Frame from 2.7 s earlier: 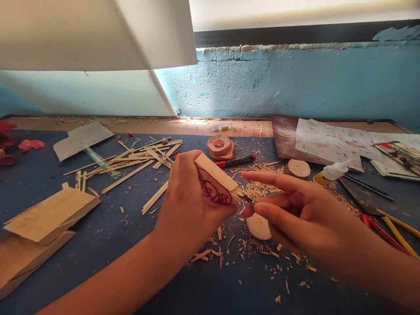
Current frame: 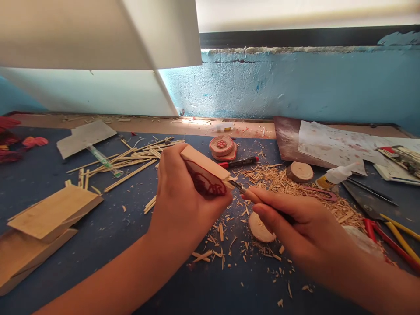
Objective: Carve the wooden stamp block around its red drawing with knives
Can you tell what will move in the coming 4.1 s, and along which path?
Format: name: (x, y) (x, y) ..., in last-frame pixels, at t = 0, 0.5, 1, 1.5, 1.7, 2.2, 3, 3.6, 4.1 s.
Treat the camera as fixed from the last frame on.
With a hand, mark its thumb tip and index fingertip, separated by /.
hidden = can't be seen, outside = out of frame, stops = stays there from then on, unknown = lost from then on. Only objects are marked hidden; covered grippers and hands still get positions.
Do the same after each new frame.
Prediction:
wooden stamp block with red drawing: (206, 172) (208, 170) (211, 174) (217, 175) (228, 184) (239, 199) (249, 211) (249, 213) (261, 224)
carving knife with wooden handle: (253, 196) (255, 190) (255, 191) (273, 177) (290, 173) (329, 164) (304, 201) (288, 225) hidden
left hand: (218, 187)/(193, 155) (220, 187)/(197, 156) (224, 188)/(200, 162) (231, 191)/(217, 162) (245, 205)/(229, 165) (252, 222)/(241, 173) (253, 226)/(254, 188) (253, 226)/(252, 198) (262, 220)/(254, 220)
right hand: (252, 205)/(233, 197) (259, 200)/(236, 192) (259, 199)/(240, 191) (272, 186)/(257, 175) (283, 184)/(278, 170) (317, 165)/(337, 125) (350, 173)/(372, 230) (346, 215)/(378, 231) (337, 273)/(373, 285)

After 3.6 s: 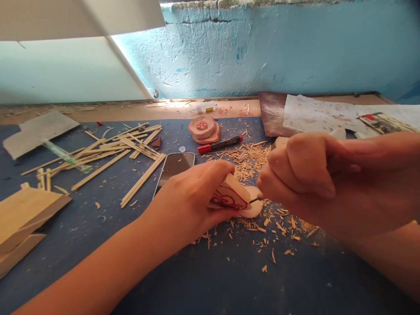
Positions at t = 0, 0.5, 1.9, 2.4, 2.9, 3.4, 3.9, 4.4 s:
wooden stamp block with red drawing: (231, 193) (242, 203) (239, 202) (234, 201) (230, 200) (238, 209) (241, 209) hidden
carving knife with wooden handle: (257, 199) hidden (253, 205) (255, 203) (256, 202) (255, 202) (274, 176) (290, 153)
left hand: (236, 205)/(232, 178) (242, 198)/(234, 200) (221, 200)/(223, 213) unknown

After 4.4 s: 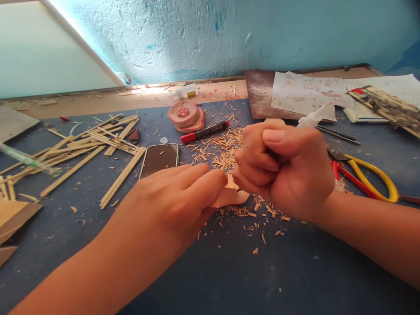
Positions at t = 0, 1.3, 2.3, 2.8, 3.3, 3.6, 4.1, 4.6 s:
wooden stamp block with red drawing: hidden (222, 189) (223, 183) (223, 186) (246, 209) (233, 201) (225, 189) (228, 190)
carving knife with wooden handle: (272, 129) (252, 167) (272, 173) (272, 170) (272, 167) (273, 186) (270, 193) (300, 183)

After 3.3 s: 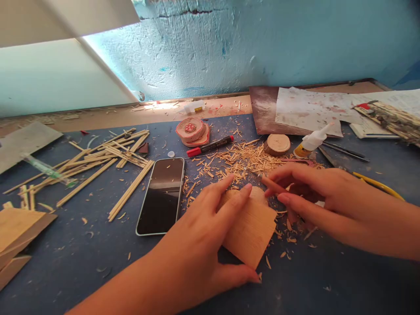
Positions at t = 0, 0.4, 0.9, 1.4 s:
wooden stamp block with red drawing: (249, 229) (237, 222) (229, 209) (232, 210)
carving knife with wooden handle: (276, 187) (278, 206) (274, 213) (304, 209)
left hand: (252, 276)/(250, 189) (236, 227)/(238, 200) (223, 212)/(235, 203) (222, 213)/(240, 203)
right hand: (275, 199)/(262, 188) (276, 189)/(260, 182) (270, 201)/(265, 189) (280, 184)/(262, 176)

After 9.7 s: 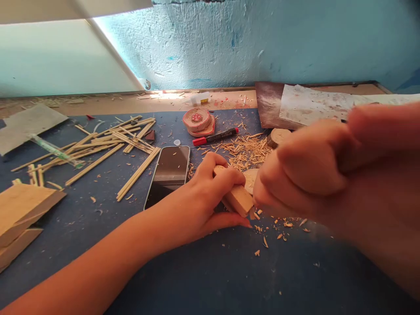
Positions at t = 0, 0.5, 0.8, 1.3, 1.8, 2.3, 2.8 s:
wooden stamp block with red drawing: (236, 195) (232, 192) (224, 185) (226, 184) (234, 182) (228, 181) (230, 180)
carving knife with wooden handle: hidden (329, 122) (349, 109) (332, 129) (283, 139) hidden hidden
left hand: (249, 224)/(246, 187) (247, 212)/(239, 184) (247, 206)/(228, 174) (236, 195)/(228, 176) (227, 191)/(243, 170) (244, 211)/(239, 160) (245, 208)/(236, 162)

